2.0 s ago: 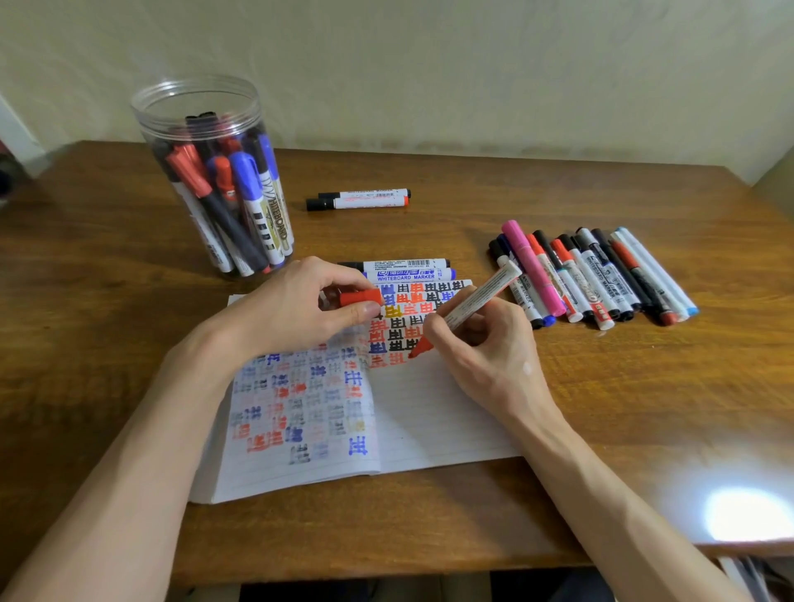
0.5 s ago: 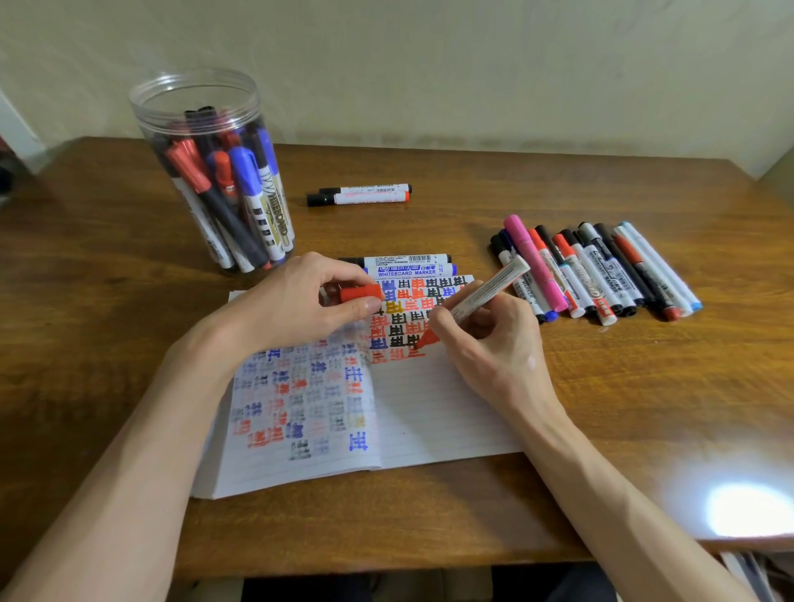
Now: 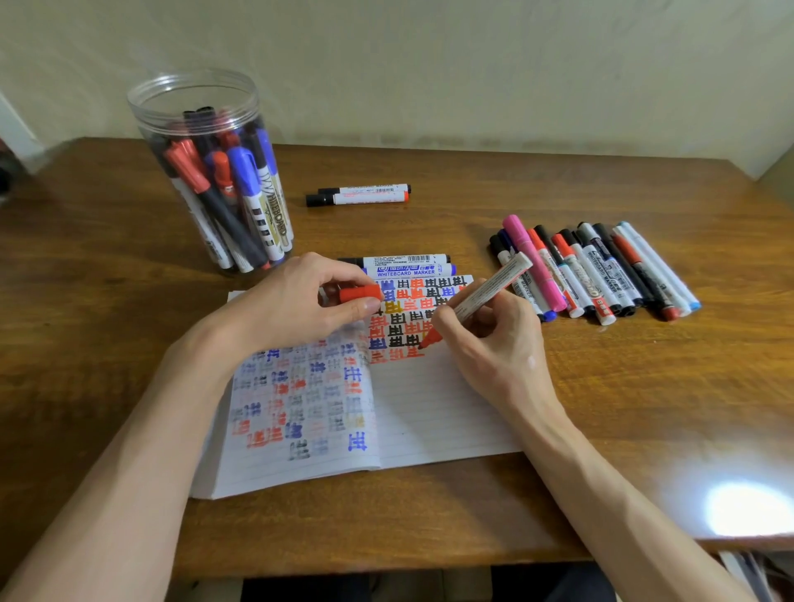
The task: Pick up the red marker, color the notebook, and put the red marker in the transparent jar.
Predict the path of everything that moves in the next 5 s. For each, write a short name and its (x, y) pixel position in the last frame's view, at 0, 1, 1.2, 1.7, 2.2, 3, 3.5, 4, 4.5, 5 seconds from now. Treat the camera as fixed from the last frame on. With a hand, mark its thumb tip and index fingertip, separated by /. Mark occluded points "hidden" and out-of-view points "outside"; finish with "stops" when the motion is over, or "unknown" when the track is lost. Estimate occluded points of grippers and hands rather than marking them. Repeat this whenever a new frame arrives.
red-capped whiteboard marker: (480, 295) (504, 280) (484, 284) (450, 280) (427, 282) (422, 256) (240, 73) (150, 45) (178, 96) (197, 127)
left hand: (378, 304)/(387, 291) (404, 310)/(404, 292) (406, 312)/(406, 292) (393, 285)/(406, 273) (393, 281)/(392, 273) (383, 252)/(390, 241) (203, 8)/outside outside (161, 50)/(133, 6) (250, 116)/(193, 106)
right hand: (438, 309)/(444, 324) (467, 284)/(465, 288) (451, 288)/(453, 291) (452, 269)/(434, 277) (424, 288)/(426, 283) (421, 270)/(418, 258) (382, 257)/(373, 221) (394, 240)/(385, 224) (395, 241)/(386, 231) (396, 243)/(384, 235)

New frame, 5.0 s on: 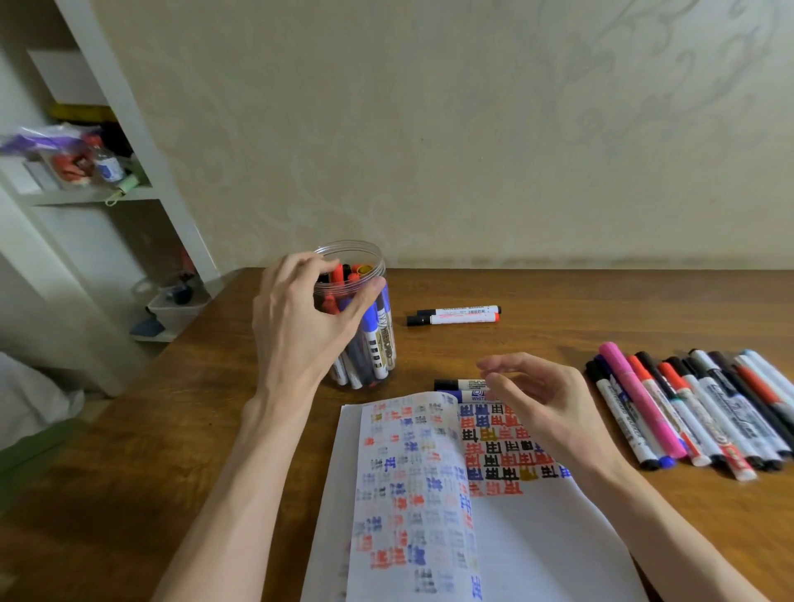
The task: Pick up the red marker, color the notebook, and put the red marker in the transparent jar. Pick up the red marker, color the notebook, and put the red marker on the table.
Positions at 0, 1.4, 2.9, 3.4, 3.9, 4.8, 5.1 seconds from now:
white marker with red end and black cap: (454, 319) (462, 321) (564, 367) (556, 368) (631, 347) (596, 439) (597, 438)
left hand: (379, 282)/(337, 270) (472, 332)/(461, 299) (522, 392)/(520, 390) (509, 398)/(516, 403) (467, 377)/(479, 408) (479, 420)/(485, 427) (479, 419)/(484, 426)
right hand: (492, 376)/(481, 369) (545, 358)/(534, 352) (528, 358)/(524, 395) (515, 369)/(517, 404) (587, 343)/(578, 378) (537, 453)/(538, 460) (541, 454)/(548, 466)

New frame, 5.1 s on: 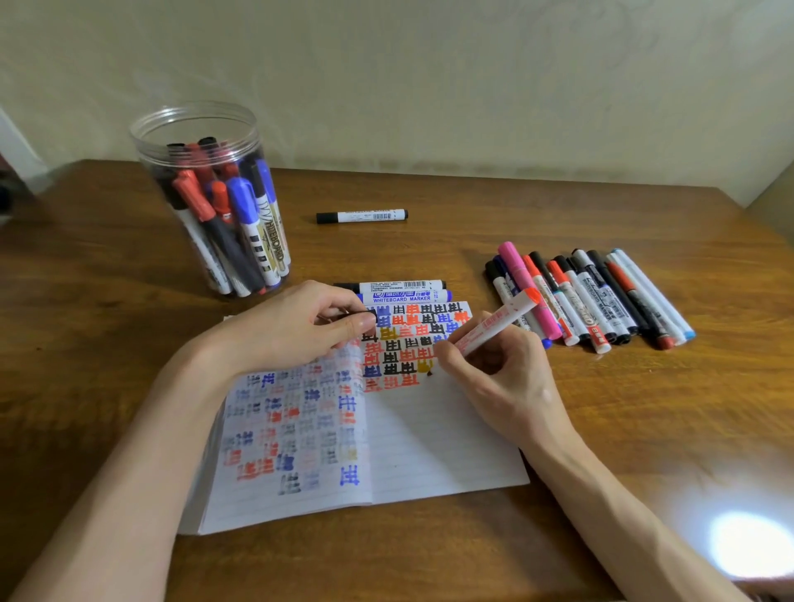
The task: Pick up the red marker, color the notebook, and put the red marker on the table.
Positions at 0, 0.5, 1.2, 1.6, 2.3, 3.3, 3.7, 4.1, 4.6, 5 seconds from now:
white marker with red end and black cap: (490, 325) (491, 324) (490, 325) (485, 328) (494, 323) (471, 315) (458, 314) (438, 306) (466, 278) (546, 266)
left hand: (377, 315)/(383, 324) (377, 318)/(383, 324) (377, 317)/(379, 327) (375, 318)/(379, 328) (375, 302)/(380, 323) (402, 330)/(419, 319) (394, 308)/(409, 302) (383, 297)/(393, 290) (408, 264)/(407, 208) (352, 224)/(355, 189)
right hand: (438, 345)/(444, 356) (440, 346)/(445, 358) (437, 342)/(441, 353) (432, 349)/(437, 357) (440, 342)/(445, 354) (462, 312)/(456, 315) (464, 319)/(446, 307) (436, 315)/(429, 296) (465, 279)/(469, 274) (545, 244)/(549, 260)

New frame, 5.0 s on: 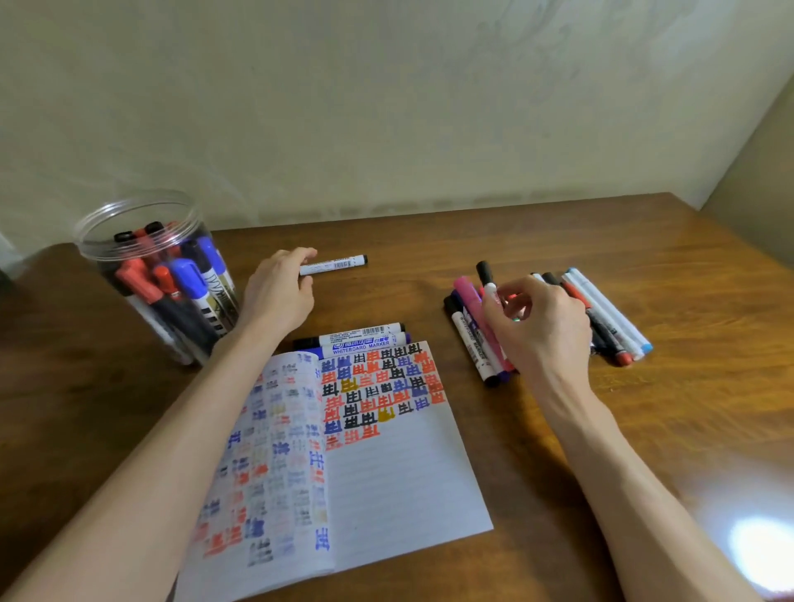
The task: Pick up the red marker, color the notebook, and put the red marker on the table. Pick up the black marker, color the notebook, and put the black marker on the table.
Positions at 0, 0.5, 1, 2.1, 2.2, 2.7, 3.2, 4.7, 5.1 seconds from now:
white marker with red end and black cap: (495, 298) (499, 315) hidden hidden hidden (489, 333) stops
black-capped whiteboard marker: (325, 266) (327, 264) (336, 271) (478, 284) (505, 284) (442, 368) (439, 368) (444, 366) (437, 371)
left hand: (309, 277)/(309, 244) (314, 280)/(306, 253) (314, 276)/(315, 264) (335, 354)/(338, 386) (317, 350)/(326, 377) (341, 380)/(343, 384) stops
right hand: (487, 280)/(498, 292) (491, 291)/(499, 289) (445, 311)/(452, 303) (448, 281)/(441, 322) (479, 274)/(466, 319) (403, 384)/(402, 388) (397, 387)/(396, 396) (405, 387)/(408, 400) (396, 387)/(397, 395)

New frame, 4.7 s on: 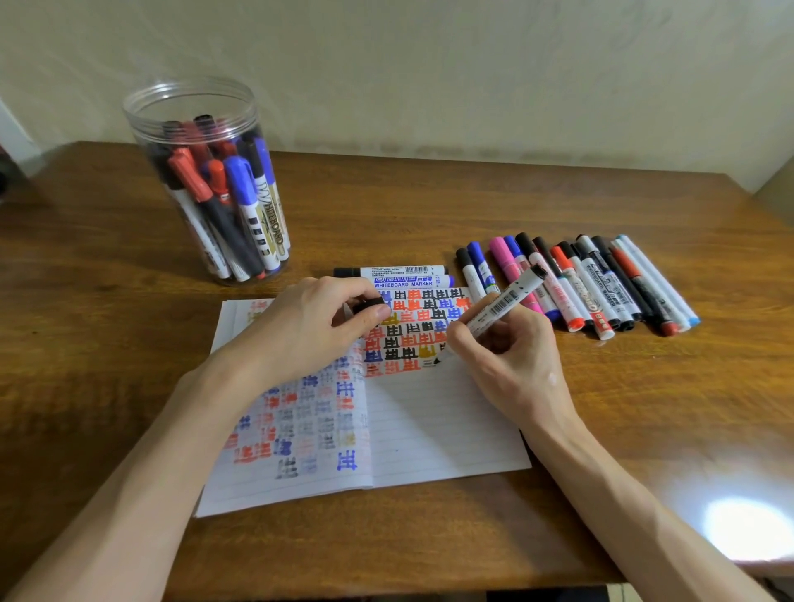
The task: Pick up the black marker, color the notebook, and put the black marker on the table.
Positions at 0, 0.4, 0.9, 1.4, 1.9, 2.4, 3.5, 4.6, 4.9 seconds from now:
left hand: (390, 307)/(391, 306) (389, 308)/(389, 310) (388, 307)/(388, 311) (389, 308)/(389, 310) (389, 307)/(389, 310) (401, 307)/(406, 294) stops

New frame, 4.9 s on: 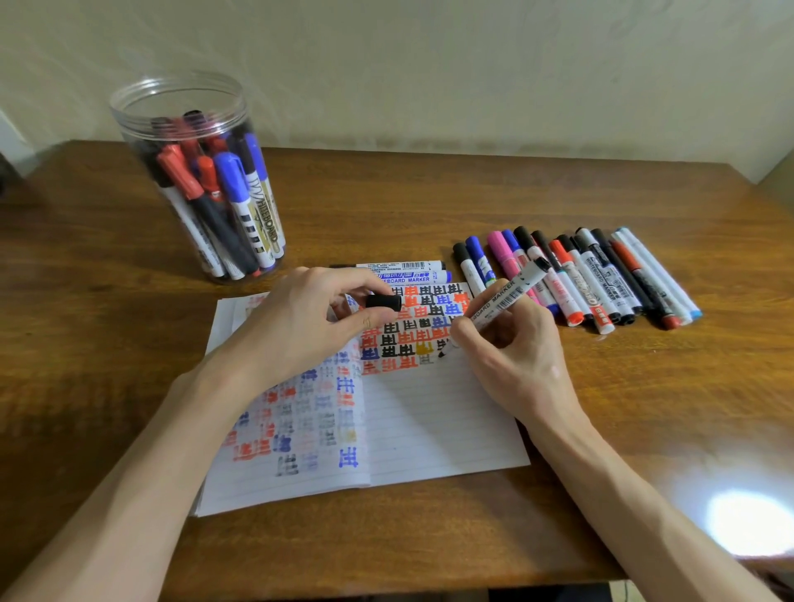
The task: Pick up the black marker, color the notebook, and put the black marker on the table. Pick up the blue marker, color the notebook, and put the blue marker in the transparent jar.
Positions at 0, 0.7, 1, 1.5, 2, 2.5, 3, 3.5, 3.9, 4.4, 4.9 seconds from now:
black-capped whiteboard marker: (499, 300) (494, 302) (498, 302) (498, 302) (506, 298) (503, 292) (452, 309) (436, 292) (437, 298) (463, 264) (562, 265)
left hand: (395, 313)/(404, 291) (395, 312)/(404, 292) (393, 312)/(402, 292) (396, 312)/(402, 293) (395, 305)/(401, 286) (398, 322)/(408, 298) (396, 309)/(405, 294) (383, 293)/(390, 274) (390, 295)/(399, 282) (379, 263)/(373, 214) (364, 275)/(368, 246)
right hand: (455, 317)/(464, 328) (448, 322)/(458, 330) (454, 318)/(460, 326) (453, 320)/(460, 327) (460, 316)/(467, 324) (481, 281)/(474, 300) (454, 319)/(442, 308) (440, 300)/(431, 281) (444, 304)/(433, 285) (464, 274)/(466, 258) (566, 246)/(575, 249)

